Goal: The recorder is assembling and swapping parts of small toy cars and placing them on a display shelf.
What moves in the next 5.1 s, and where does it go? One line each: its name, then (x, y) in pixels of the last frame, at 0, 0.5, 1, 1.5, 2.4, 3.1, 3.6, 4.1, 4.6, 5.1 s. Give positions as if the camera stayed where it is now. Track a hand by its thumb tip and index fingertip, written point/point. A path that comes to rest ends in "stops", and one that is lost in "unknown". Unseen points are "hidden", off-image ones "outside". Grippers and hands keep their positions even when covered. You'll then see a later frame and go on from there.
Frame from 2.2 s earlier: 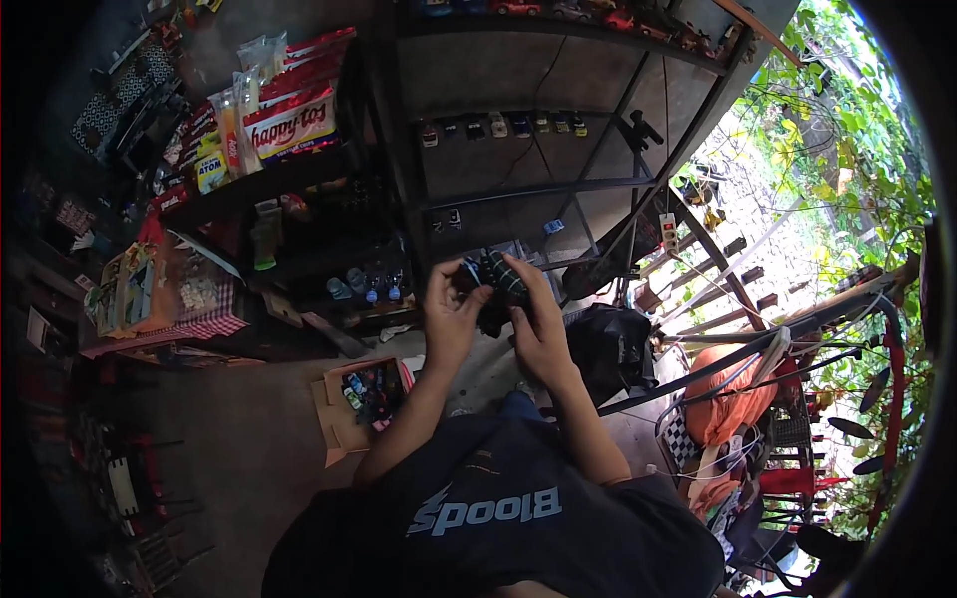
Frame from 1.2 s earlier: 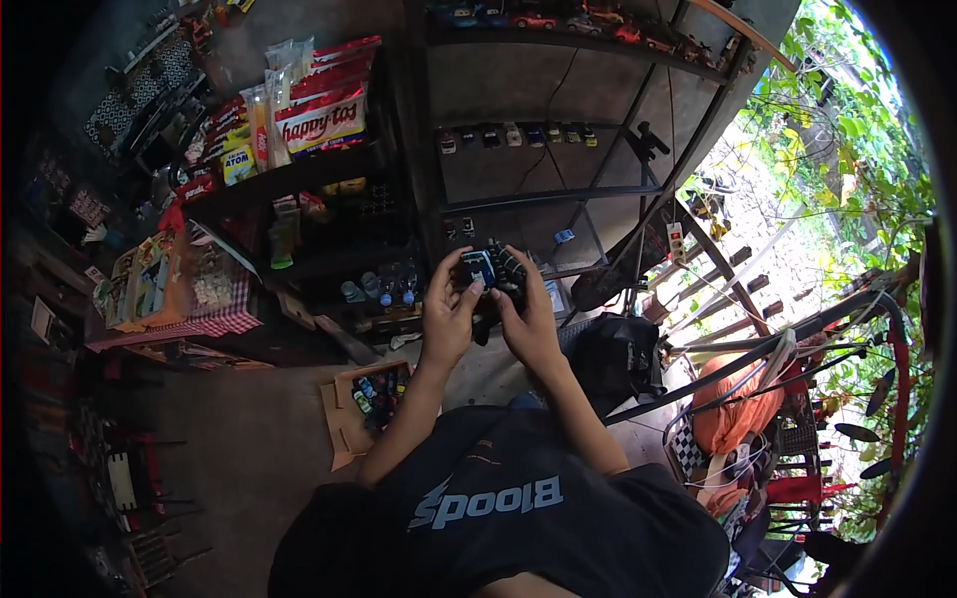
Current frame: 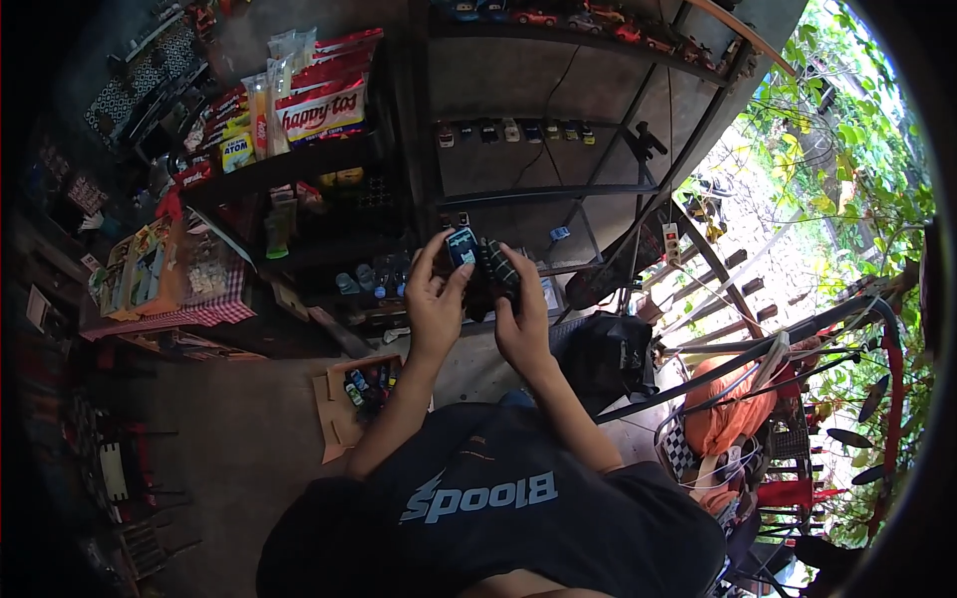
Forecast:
blue toy car with white markings: (462, 250) (462, 249) (458, 253) (464, 252) (472, 266) (524, 263) (557, 262) (554, 298) (561, 288) (541, 262)
dark checked cloth: (498, 271) (499, 274) (490, 277) (490, 274) (504, 272) (555, 273) (586, 286) (587, 283) (594, 279) (573, 272)
left hand: (468, 267)/(449, 231) (469, 266)/(451, 232) (467, 272)/(448, 239) (471, 279)/(454, 234) (478, 296)/(460, 250) (529, 282)/(513, 240) (565, 277)/(546, 251) (559, 306)/(556, 273) (573, 297)/(564, 269) (549, 278)/(543, 245)
right hand: (503, 298)/(505, 248) (503, 302)/(506, 251) (496, 302)/(497, 251) (486, 299)/(493, 247) (491, 288)/(501, 230) (547, 289)/(555, 244) (591, 314)/(600, 256) (601, 303)/(591, 267) (600, 303)/(598, 260) (582, 298)/(575, 255)

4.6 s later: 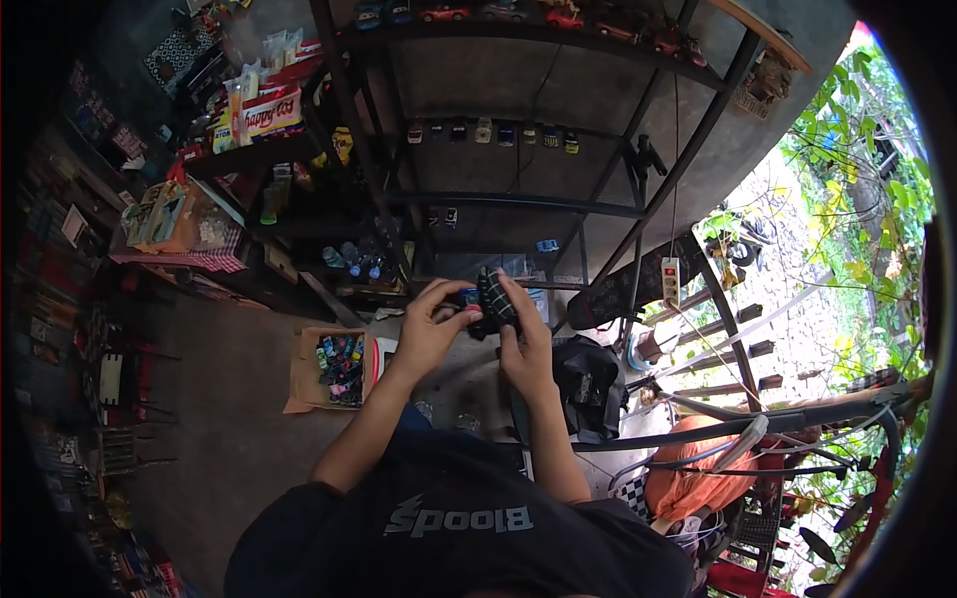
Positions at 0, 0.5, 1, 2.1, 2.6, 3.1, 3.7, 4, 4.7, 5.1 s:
blue toy car with white markings: (459, 302) (429, 271) (398, 266) (398, 240) (395, 267) (389, 256) (397, 234) (406, 242) (410, 243) (424, 266)
dark checked cloth: (493, 300) (463, 288) (429, 261) (425, 263) (420, 272) (413, 269) (421, 263) (428, 260) (437, 268) (475, 267)
left hand: (471, 314)/(467, 283) (437, 289)/(434, 254) (404, 275)/(405, 235) (399, 255)/(393, 217) (405, 277)/(405, 251) (403, 265)/(397, 240) (400, 255)/(386, 219) (416, 259)/(401, 228) (410, 264)/(397, 219) (422, 278)/(421, 256)
right hand: (502, 328)/(497, 280) (475, 318)/(462, 271) (446, 288)/(431, 236) (439, 285)/(428, 237) (452, 296)/(421, 250) (437, 295)/(415, 246) (429, 292)/(424, 238) (433, 286)/(432, 235) (449, 292)/(444, 244) (490, 288)/(475, 238)

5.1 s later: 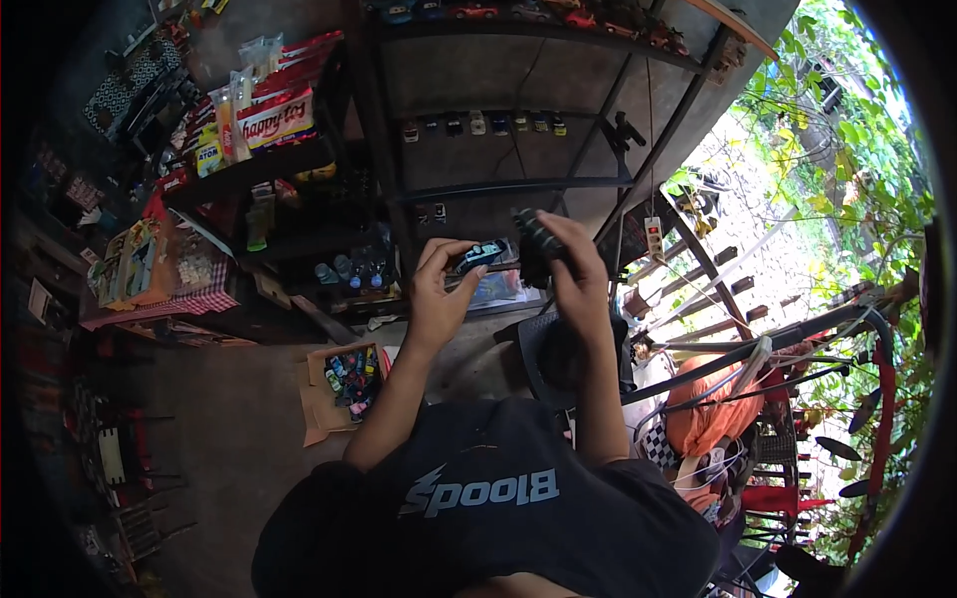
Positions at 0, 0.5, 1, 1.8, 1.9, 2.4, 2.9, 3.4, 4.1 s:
blue toy car with white markings: (478, 256) (479, 265) (500, 277) (489, 245) (507, 254) (492, 256) (488, 258) (486, 250) (479, 263)
dark checked cloth: (537, 247) (509, 264) (531, 285) (529, 269) (543, 266) (526, 267) (524, 268) (524, 267) (512, 261)
left hand: (478, 267)/(474, 246) (492, 272)/(488, 251) (505, 273)/(502, 259) (476, 254)/(462, 227) (497, 272)/(486, 243) (493, 276)/(488, 250) (493, 279)/(486, 251) (490, 272)/(482, 244) (482, 282)/(474, 253)
right hand: (550, 264)/(538, 221) (520, 286)/(510, 245) (518, 301)/(529, 262) (521, 276)/(541, 235) (528, 273)/(550, 231) (524, 293)/(527, 240) (523, 291)/(523, 241) (521, 290)/(524, 242) (516, 287)/(511, 234)

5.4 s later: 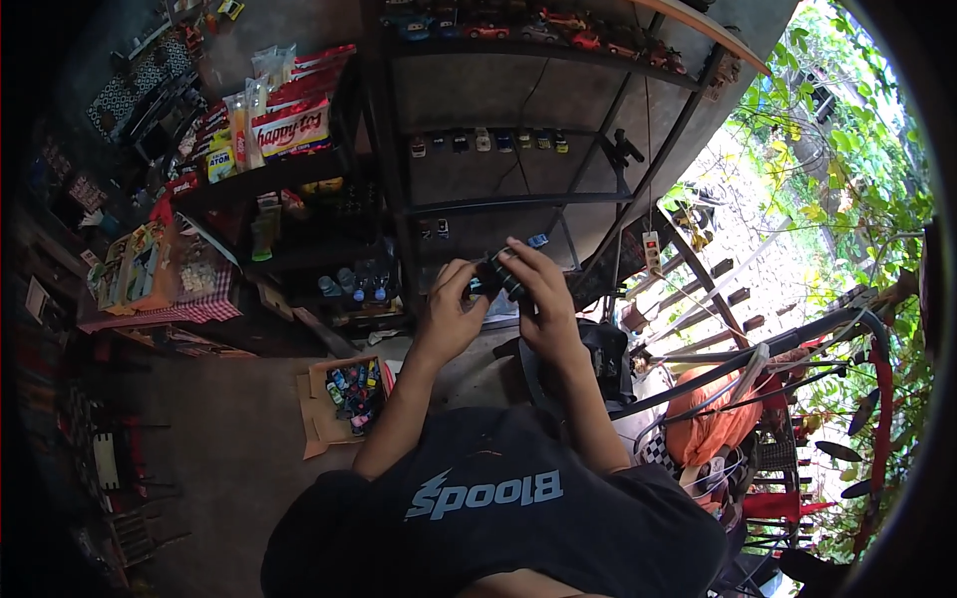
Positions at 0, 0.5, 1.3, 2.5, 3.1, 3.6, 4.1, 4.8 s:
blue toy car with white markings: (478, 281) (478, 276) (479, 270) (472, 266) (454, 270) (478, 281) (486, 279) (493, 278)
dark checked cloth: (507, 275) (506, 278) (519, 282) (505, 284) (499, 284) (517, 282) (524, 289) (542, 278)
left hand: (483, 292)/(482, 265) (487, 288)/(484, 262) (487, 280)/(484, 256) (479, 286)/(463, 259) (468, 281)/(450, 256) (486, 296)/(482, 269) (496, 288)/(479, 268) (499, 292)/(490, 266)
right hand: (525, 294)/(506, 254) (519, 301)/(504, 257) (528, 305)/(514, 265) (504, 303)/(504, 261) (510, 305)/(499, 259) (517, 294)/(520, 256) (525, 302)/(527, 265) (532, 290)/(543, 249)

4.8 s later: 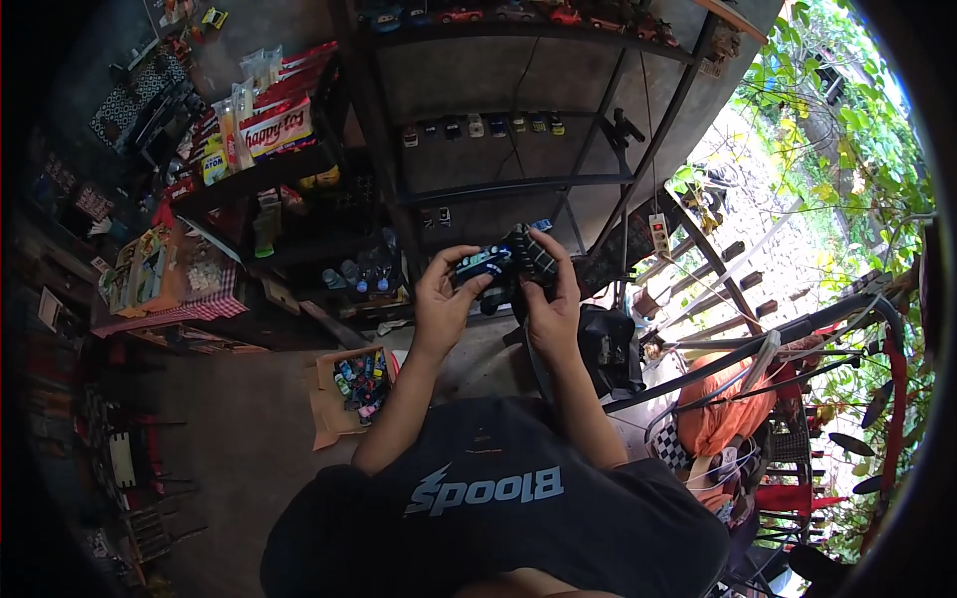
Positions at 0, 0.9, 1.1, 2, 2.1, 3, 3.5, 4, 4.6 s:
blue toy car with white markings: (480, 265) (461, 264) (461, 265) (459, 263) (459, 259) (457, 273) (457, 264) (449, 270) (429, 291)
dark checked cloth: (529, 263) (501, 271) (496, 268) (506, 268) (506, 269) (484, 275) (491, 279) (474, 275) (461, 283)
left hand: (487, 278)/(476, 253) (479, 278)/(465, 251) (478, 278)/(462, 253) (476, 273)/(458, 252) (475, 270)/(455, 250) (465, 280)/(460, 258) (459, 277)/(445, 257) (448, 286)/(444, 261) (437, 297)/(427, 280)
right hand: (519, 276)/(528, 233) (510, 291)/(496, 247) (508, 292)/(489, 245) (506, 285)/(502, 241) (502, 288)/(503, 246) (500, 296)/(479, 254) (490, 289)/(486, 246) (484, 295)/(471, 249) (464, 295)/(457, 253)

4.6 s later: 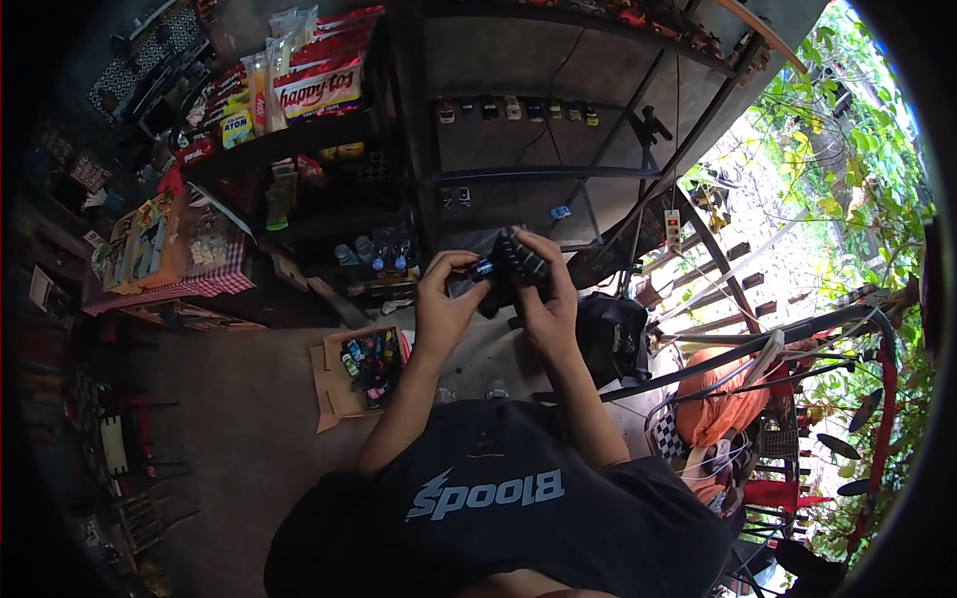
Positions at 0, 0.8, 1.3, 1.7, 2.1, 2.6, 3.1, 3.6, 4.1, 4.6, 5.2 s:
blue toy car with white markings: (476, 272) (447, 267) (431, 260) (441, 265) (477, 261) (524, 249) (574, 270) (556, 271) (498, 295) (439, 325) (406, 331)
dark checked cloth: (517, 266) (476, 274) (460, 265) (463, 265) (508, 266) (552, 265) (614, 274) (578, 290) (538, 292) (472, 343) (434, 342)
left hand: (483, 279)/(474, 261) (454, 282)/(445, 255) (442, 275)/(432, 248) (452, 275)/(447, 248) (484, 274)/(478, 246) (530, 266)/(523, 237) (580, 286)/(571, 264) (565, 286)/(553, 265) (500, 308)/(488, 288) (447, 335)/(433, 318) (412, 345)/(406, 324)
right hand: (518, 278)/(518, 236) (484, 295)/(474, 250) (469, 287)/(456, 241) (477, 286)/(460, 241) (511, 285)/(505, 241) (547, 278)/(557, 238) (608, 283)/(619, 249) (570, 297)/(574, 263) (535, 305)/(539, 264) (465, 344)/(474, 307) (440, 356)/(430, 317)

